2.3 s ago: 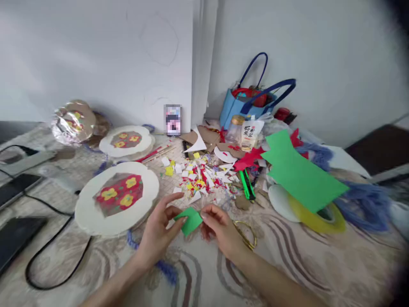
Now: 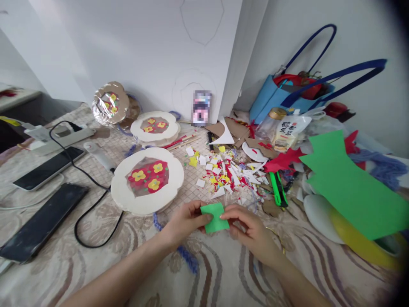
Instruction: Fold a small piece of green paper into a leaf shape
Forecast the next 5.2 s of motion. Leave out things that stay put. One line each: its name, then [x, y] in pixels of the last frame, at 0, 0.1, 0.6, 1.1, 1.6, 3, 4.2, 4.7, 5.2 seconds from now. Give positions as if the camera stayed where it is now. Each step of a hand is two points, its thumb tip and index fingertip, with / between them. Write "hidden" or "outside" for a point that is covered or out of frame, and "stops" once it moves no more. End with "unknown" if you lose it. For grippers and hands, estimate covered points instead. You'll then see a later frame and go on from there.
left hand: [216, 217]/[212, 217] [216, 215]/[213, 215] [216, 215]/[211, 211] [215, 213]/[210, 216] [215, 215]/[208, 217] [216, 219]/[212, 209] [214, 212]/[207, 208] [212, 210]/[206, 206] [216, 214]/[210, 207]
right hand: [229, 224]/[220, 220] [227, 225]/[221, 224] [223, 220]/[226, 224] [224, 222]/[222, 222] [220, 219]/[223, 225] [218, 215]/[220, 220] [215, 219]/[221, 224] [216, 218]/[221, 224] [217, 214]/[221, 222]

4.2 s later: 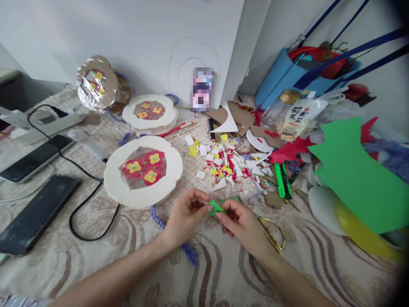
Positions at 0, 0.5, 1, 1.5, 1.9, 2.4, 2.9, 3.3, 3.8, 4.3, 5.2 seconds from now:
left hand: [215, 207]/[208, 201] [213, 205]/[206, 199] [217, 209]/[211, 201] [218, 214]/[212, 216] [217, 210]/[213, 213] [215, 207]/[213, 212] [216, 208]/[216, 208] [215, 207]/[211, 213] [212, 204]/[209, 207] [214, 207]/[211, 212] [216, 208]/[220, 215]
right hand: [216, 213]/[222, 218] [217, 212]/[222, 218] [218, 208]/[222, 216] [222, 207]/[225, 214] [224, 206]/[225, 212] [227, 204]/[228, 210] [220, 209]/[224, 217] [215, 214]/[219, 218] [220, 210]/[219, 218] [220, 209]/[219, 209] [223, 203]/[225, 210]

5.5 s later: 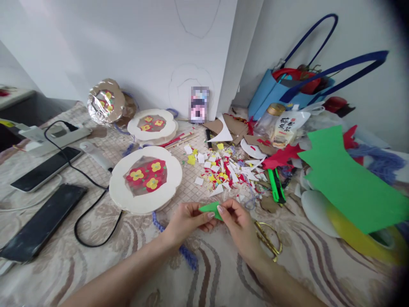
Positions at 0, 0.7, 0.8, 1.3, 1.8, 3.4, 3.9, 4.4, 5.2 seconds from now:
small green paper piece: [213, 210] [214, 209] [215, 209] [209, 205] [202, 197] [206, 198] [205, 195] [212, 193] [214, 199]
left hand: [216, 215]/[214, 218] [212, 207]/[218, 218] [210, 203]/[219, 219] [213, 211]/[207, 214] [206, 201]/[201, 205] [208, 202]/[201, 204] [210, 201]/[204, 202] [215, 197]/[211, 199] [215, 202]/[212, 206]
right hand: [220, 206]/[221, 214] [221, 207]/[221, 214] [221, 207]/[222, 214] [216, 212]/[217, 207] [233, 218]/[231, 210] unknown

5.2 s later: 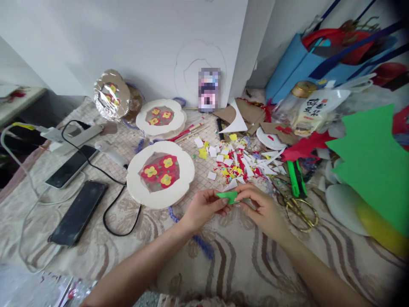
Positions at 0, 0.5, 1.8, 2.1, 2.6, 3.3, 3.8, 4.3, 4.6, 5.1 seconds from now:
small green paper piece: [229, 196] [229, 199] [220, 193] stops
left hand: [231, 200]/[227, 203] [233, 204]/[230, 205] [220, 194]/[214, 196] [216, 190]/[211, 192] [219, 193]/[212, 191] stops
right hand: [237, 203]/[236, 203] [234, 200]/[237, 201] [225, 111]/[215, 106] [221, 109]/[212, 102] [226, 146]/[224, 151] [229, 122]/[221, 117] [222, 102]/[209, 94] [226, 131]/[220, 129] [240, 173]/[232, 171] [231, 190]/[224, 184]

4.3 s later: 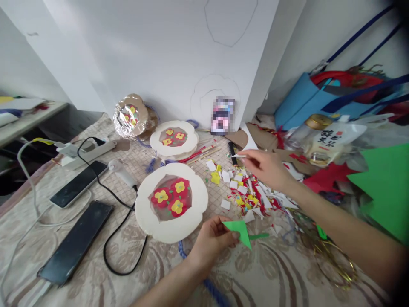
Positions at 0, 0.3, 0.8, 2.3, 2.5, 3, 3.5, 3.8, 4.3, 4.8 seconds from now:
left hand: [242, 235]/[233, 228] [242, 234]/[233, 226] [242, 234]/[232, 226] [246, 241]/[235, 232] [244, 236]/[235, 231] [245, 238]/[235, 230] [242, 234]/[235, 228] [241, 234]/[235, 229] [245, 238]/[235, 231] [232, 222]/[232, 230]
right hand: [244, 160]/[237, 155] [264, 209]/[253, 204] [254, 228]/[244, 219] [248, 237]/[243, 224] [249, 236]/[245, 222] stops

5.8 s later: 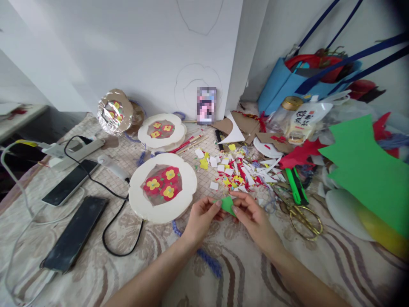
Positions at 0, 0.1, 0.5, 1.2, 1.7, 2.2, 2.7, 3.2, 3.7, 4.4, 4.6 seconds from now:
left hand: [222, 201]/[220, 208] [224, 202]/[220, 209] [225, 204]/[219, 207] [229, 210]/[222, 207] [228, 209]/[222, 210] [229, 210]/[222, 205] [225, 205]/[222, 204] [225, 205]/[224, 205] [225, 205]/[224, 204] [224, 203]/[220, 197] [223, 204]/[215, 193]
right hand: [234, 206]/[231, 196] [233, 207]/[230, 195] [240, 204]/[232, 197] [232, 209]/[233, 211] [232, 209]/[233, 210] [233, 210]/[233, 213] [231, 217]/[228, 211] stops

